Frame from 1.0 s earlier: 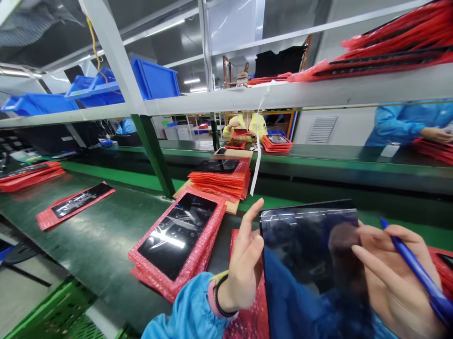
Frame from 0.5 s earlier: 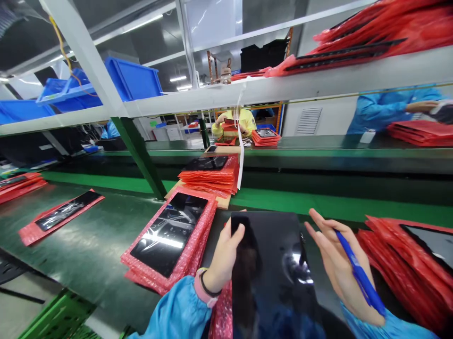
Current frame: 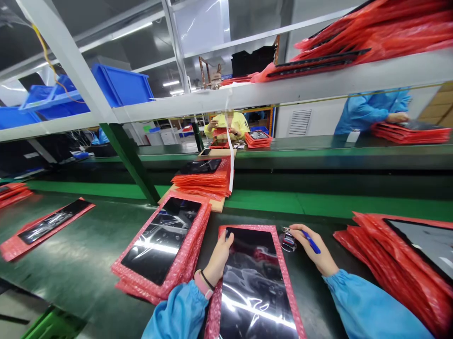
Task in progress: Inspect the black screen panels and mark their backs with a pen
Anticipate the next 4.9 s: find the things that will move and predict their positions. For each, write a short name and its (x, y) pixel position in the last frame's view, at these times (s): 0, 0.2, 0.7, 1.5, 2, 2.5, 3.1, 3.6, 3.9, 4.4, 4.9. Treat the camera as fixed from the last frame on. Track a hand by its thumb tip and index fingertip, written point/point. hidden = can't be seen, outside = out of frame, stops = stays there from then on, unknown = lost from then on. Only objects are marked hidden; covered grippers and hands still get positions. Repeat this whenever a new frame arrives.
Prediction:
blue pen: (311, 242) (312, 244) (314, 275) (283, 288) (284, 291) (293, 288) (305, 299) (309, 312) (301, 311) (303, 295) (343, 284)
black screen panel: (255, 284) (253, 283) (247, 277) (244, 279) (244, 283) (201, 261) (158, 239) (159, 234) stops
red bubble-wrap sleeve: (256, 282) (256, 282) (256, 282) (246, 276) (247, 279) (205, 262) (162, 244) (162, 239) stops
left hand: (235, 232)/(232, 227) (229, 231)/(229, 226) (216, 251)/(211, 236) (221, 280)/(222, 258) (227, 270)/(218, 263) unknown
right hand: (290, 230)/(290, 229) (290, 231)/(290, 229) (291, 255)/(292, 243) (267, 283)/(262, 276) (268, 286)/(262, 276) (275, 283)/(271, 274) (286, 275)/(273, 276) (266, 295)/(280, 313) (266, 301)/(282, 316) (271, 286)/(286, 304) (305, 263)/(294, 279)

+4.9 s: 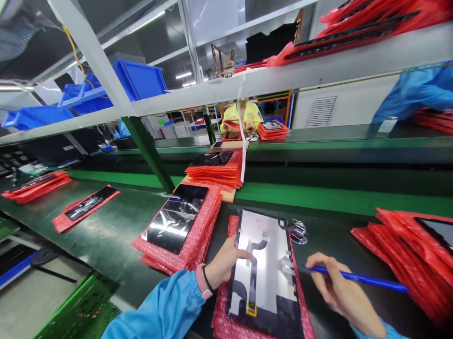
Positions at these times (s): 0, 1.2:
blue pen: (357, 278) (364, 248)
screen panel with silver back and flex cable: (265, 270) (272, 206)
left hand: (255, 258)/(255, 241) (254, 196)/(247, 180)
right hand: (316, 255)/(304, 269) (305, 205)/(308, 208)

